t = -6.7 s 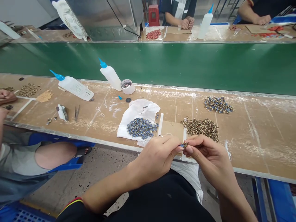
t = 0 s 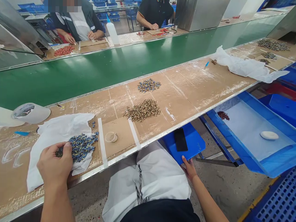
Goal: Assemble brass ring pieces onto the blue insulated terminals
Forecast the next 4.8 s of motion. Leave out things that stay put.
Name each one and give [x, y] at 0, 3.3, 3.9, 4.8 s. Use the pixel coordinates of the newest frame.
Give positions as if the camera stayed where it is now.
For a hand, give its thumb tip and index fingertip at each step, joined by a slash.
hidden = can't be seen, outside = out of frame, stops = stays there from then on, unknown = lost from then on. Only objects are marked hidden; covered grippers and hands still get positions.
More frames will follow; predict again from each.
thin wooden glue stick: [112, 137] [112, 137] [104, 147] [107, 150]
left hand: [71, 143]/[68, 143] [94, 161]/[99, 161] [101, 160]/[105, 158] [105, 159]/[110, 156]

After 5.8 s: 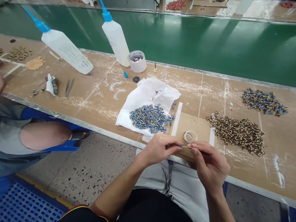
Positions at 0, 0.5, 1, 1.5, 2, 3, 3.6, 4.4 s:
thin wooden glue stick: [187, 147] [200, 141] [193, 138] stops
blue insulated terminal: [179, 146] [179, 147] [179, 144] [179, 144] [180, 149] [201, 163] [198, 167] [191, 170]
small brass ring piece: hidden hidden hidden hidden [227, 149] [207, 163] [202, 167] [193, 171]
left hand: [181, 148]/[183, 147] [181, 148]/[182, 147] [179, 146]/[181, 146] [179, 146]/[180, 145] [182, 152]/[183, 149] [200, 165]/[203, 166] [197, 165]/[197, 169] [187, 167]/[186, 178]
right hand: [194, 150]/[193, 148] [206, 145]/[206, 144] [232, 145]/[231, 140] [230, 143]/[225, 139] [233, 155]/[231, 153] [210, 168]/[209, 163] [203, 171]/[205, 174] [195, 172]/[198, 183]

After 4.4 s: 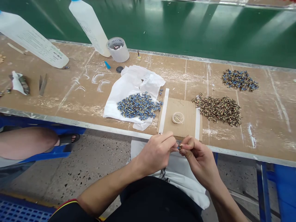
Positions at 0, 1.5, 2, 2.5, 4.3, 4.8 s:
blue insulated terminal: [179, 146] [183, 156] [178, 156] [180, 158] hidden hidden
small brass ring piece: [180, 147] [185, 156] [181, 159] [184, 155] hidden hidden
left hand: [175, 145]/[174, 154] [177, 153]/[178, 162] [182, 158]/[175, 170] [183, 159]/[177, 173] [135, 114]/[134, 126] [148, 117]/[155, 116]
right hand: [182, 148]/[185, 156] [185, 157]/[186, 163] [186, 158]/[182, 155] [185, 158]/[185, 162] unknown

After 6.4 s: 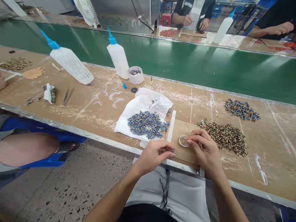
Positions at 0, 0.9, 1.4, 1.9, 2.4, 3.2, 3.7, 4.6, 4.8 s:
thin wooden glue stick: [185, 141] [180, 150] [180, 152] [189, 141] stops
blue insulated terminal: [173, 151] [174, 152] [174, 153] [174, 153] [174, 150] [183, 161] [187, 163] [184, 172] [181, 174]
small brass ring piece: hidden hidden hidden hidden hidden [203, 162] [190, 162] [186, 172] [183, 174]
left hand: [175, 154]/[176, 153] [176, 155]/[177, 154] [176, 156]/[177, 155] [176, 156]/[176, 155] [175, 152]/[176, 153] [184, 162]/[188, 162] [187, 164]/[188, 166] [182, 168]/[179, 177] [179, 170]/[176, 180]
right hand: [191, 139]/[188, 141] [188, 152]/[184, 151] [185, 154]/[181, 154] [193, 143]/[190, 142] [230, 150]/[227, 147] [206, 167]/[204, 162] [192, 168]/[191, 164] [187, 173]/[189, 182] [185, 174]/[188, 184]

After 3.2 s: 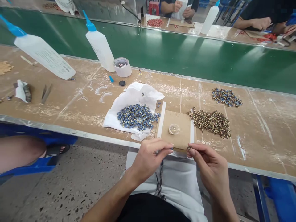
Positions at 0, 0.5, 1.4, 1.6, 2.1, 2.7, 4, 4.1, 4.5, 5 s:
blue insulated terminal: [171, 148] [175, 150] [172, 158] [170, 160] [175, 157] [173, 151] [176, 159] [177, 159] [177, 155] [174, 160]
small brass ring piece: [189, 147] [178, 148] [174, 158] [172, 160] [178, 156] [175, 151] [179, 160] [180, 160] [179, 155] [176, 161]
left hand: [172, 149]/[175, 149] [174, 150]/[176, 152] [170, 155]/[168, 163] [168, 157]/[166, 167] [175, 159]/[175, 158] [172, 151]/[170, 154] [179, 159]/[171, 171] [180, 160]/[172, 172] [177, 158]/[174, 164] [169, 160]/[168, 168]
right hand: [192, 151]/[191, 147] [179, 154]/[178, 150] [175, 159]/[177, 166] [173, 160]/[176, 169] [180, 159]/[180, 161] [176, 152]/[176, 155] [182, 161]/[177, 160] [182, 162]/[178, 161] [180, 157]/[180, 159] [177, 161]/[179, 168]

